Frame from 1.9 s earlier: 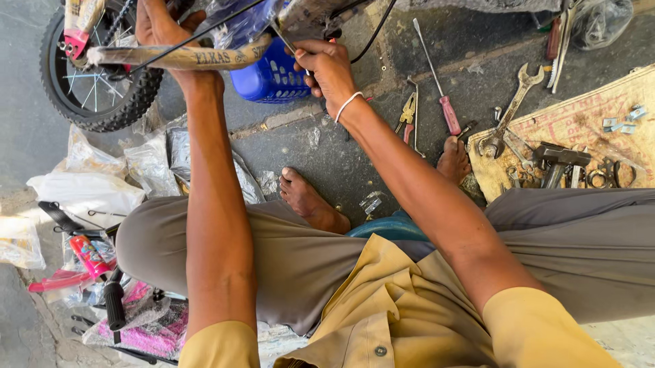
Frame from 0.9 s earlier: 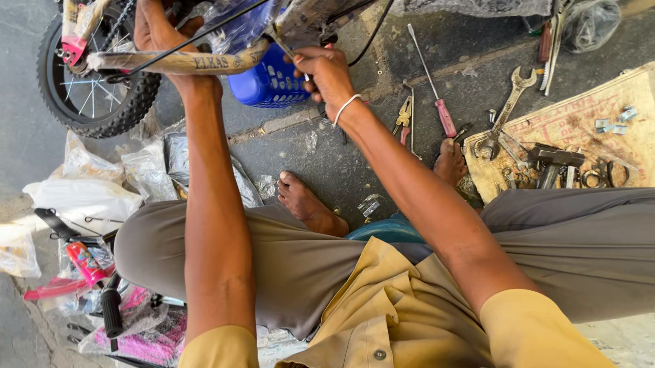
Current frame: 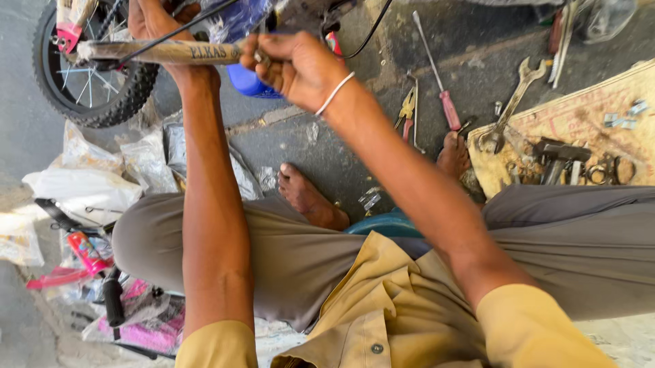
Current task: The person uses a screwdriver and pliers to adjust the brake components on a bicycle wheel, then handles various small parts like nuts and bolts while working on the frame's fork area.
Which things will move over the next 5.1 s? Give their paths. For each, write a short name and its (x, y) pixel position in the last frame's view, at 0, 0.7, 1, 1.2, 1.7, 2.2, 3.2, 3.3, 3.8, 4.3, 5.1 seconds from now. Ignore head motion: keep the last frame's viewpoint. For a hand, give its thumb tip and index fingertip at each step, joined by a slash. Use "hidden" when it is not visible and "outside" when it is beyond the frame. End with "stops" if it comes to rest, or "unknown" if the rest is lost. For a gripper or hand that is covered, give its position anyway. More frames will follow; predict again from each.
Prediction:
small steel spanner: (261, 46) (271, 41) (290, 47) (257, 51) (285, 49) (281, 39) (284, 50) (271, 52) (286, 45) (282, 51) (296, 29)
left hand: outside outside outside outside outside/(166, 4) outside outside outside outside outside outside
right hand: (269, 46)/(254, 49) (275, 49)/(260, 50) (294, 57)/(284, 54) (267, 51)/(252, 54) (294, 54)/(285, 54) (284, 52)/(272, 55) (290, 59)/(281, 56) (277, 55)/(264, 58) (291, 54)/(284, 53) (292, 53)/(282, 60) (293, 40)/(291, 62)

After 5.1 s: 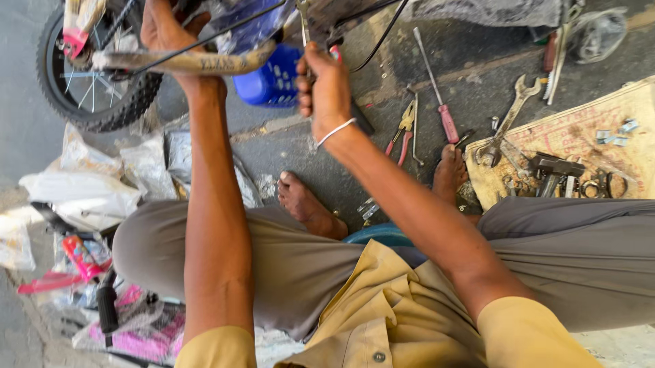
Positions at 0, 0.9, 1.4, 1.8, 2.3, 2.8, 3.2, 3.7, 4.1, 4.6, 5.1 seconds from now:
small steel spanner: (306, 37) (291, 57) (272, 62) (290, 60) (282, 55) (282, 54) (286, 55) (267, 52) (288, 58) (268, 53) (291, 52)
left hand: outside (159, 4)/outside (163, 8)/(182, 3) (160, 10)/(182, 4) (167, 2)/outside (159, 1)/outside (155, 2)/outside (159, 2)/outside (154, 2)/outside outside outside
right hand: (302, 48)/(299, 69) (296, 56)/(306, 92) (271, 49)/(272, 77) (295, 57)/(310, 90) (282, 45)/(279, 78) (281, 49)/(282, 70) (296, 53)/(305, 88) (270, 51)/(267, 75) (291, 54)/(306, 86) (275, 46)/(269, 76) (296, 50)/(314, 82)

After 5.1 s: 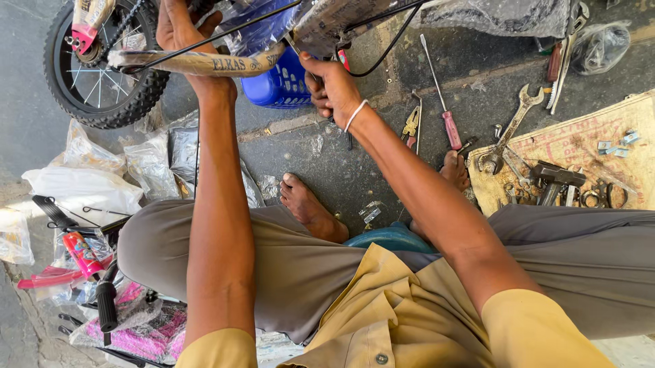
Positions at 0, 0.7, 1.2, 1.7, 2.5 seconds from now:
small steel spanner: (301, 56) (301, 61) (302, 59) (277, 57) (426, 116)
left hand: (167, 2)/outside (165, 2)/outside (166, 1)/outside (168, 0)/outside outside
right hand: (306, 54)/(322, 87) (302, 61)/(315, 94) (306, 57)/(321, 92) (274, 52)/(266, 75) (435, 107)/(447, 107)

